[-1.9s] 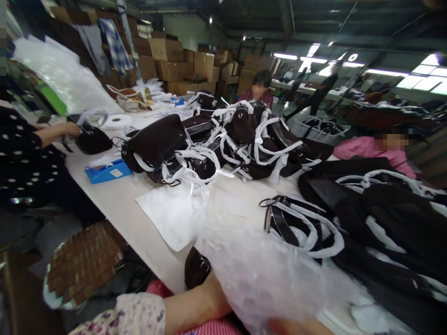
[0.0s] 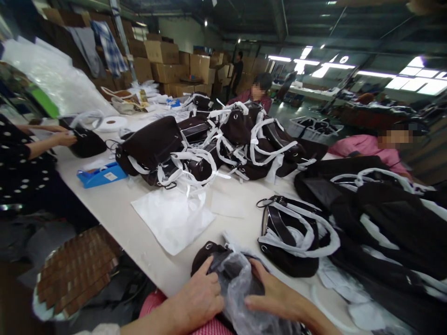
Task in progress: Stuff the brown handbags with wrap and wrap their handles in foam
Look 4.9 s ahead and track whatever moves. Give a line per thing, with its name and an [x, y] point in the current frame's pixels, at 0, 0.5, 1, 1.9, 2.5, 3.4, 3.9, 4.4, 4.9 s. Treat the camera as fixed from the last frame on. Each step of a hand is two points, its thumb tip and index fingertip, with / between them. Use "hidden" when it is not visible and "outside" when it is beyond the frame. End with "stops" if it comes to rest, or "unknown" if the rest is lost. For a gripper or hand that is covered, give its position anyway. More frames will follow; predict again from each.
dark brown handbag with wrapped handles: [234, 288] [238, 289] [241, 287] [242, 285] [230, 271] [244, 281] [244, 282] [244, 279] [250, 283]
clear air-cushion wrap sheet: hidden [235, 302] [236, 300] [238, 297] [234, 286] [237, 295] [238, 300] [238, 296] [245, 295]
left hand: [226, 301]/[214, 306] [221, 297]/[211, 302] [223, 300]/[212, 301] [224, 289]/[213, 293] [228, 279]/[215, 286] [225, 281]/[232, 255] [222, 292]/[229, 278] [228, 269]/[231, 257] [230, 291]/[235, 286]

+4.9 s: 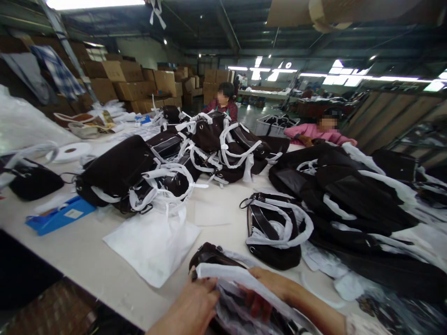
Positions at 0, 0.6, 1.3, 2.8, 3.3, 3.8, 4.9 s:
dark brown handbag with wrapped handles: [237, 296] [248, 308] [251, 311] [260, 320] [270, 320] [250, 304] hidden
clear air-cushion wrap sheet: [234, 312] [250, 309] [233, 295] hidden hidden hidden hidden
left hand: [217, 313]/[223, 306] [223, 313]/[233, 308] outside outside outside [323, 332]/outside unknown
right hand: [239, 294]/[242, 294] [303, 270]/[297, 247] outside outside unknown

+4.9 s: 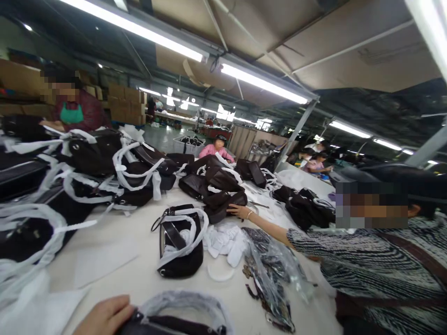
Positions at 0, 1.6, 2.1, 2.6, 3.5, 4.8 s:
dark brown handbag with wrapped handles: hidden [169, 331] [167, 334] outside outside outside

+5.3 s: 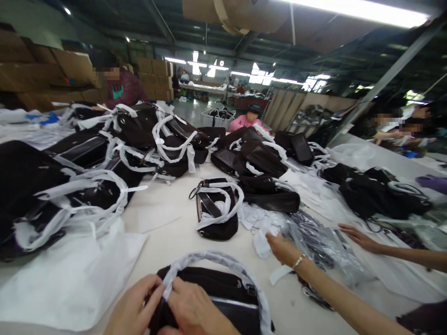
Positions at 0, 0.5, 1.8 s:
dark brown handbag with wrapped handles: [213, 300] [208, 303] [209, 277]
left hand: [164, 283]/[164, 286] [163, 278]/[166, 277] [191, 266]/[195, 242]
right hand: outside/[153, 298] [180, 334]/[172, 283] unknown

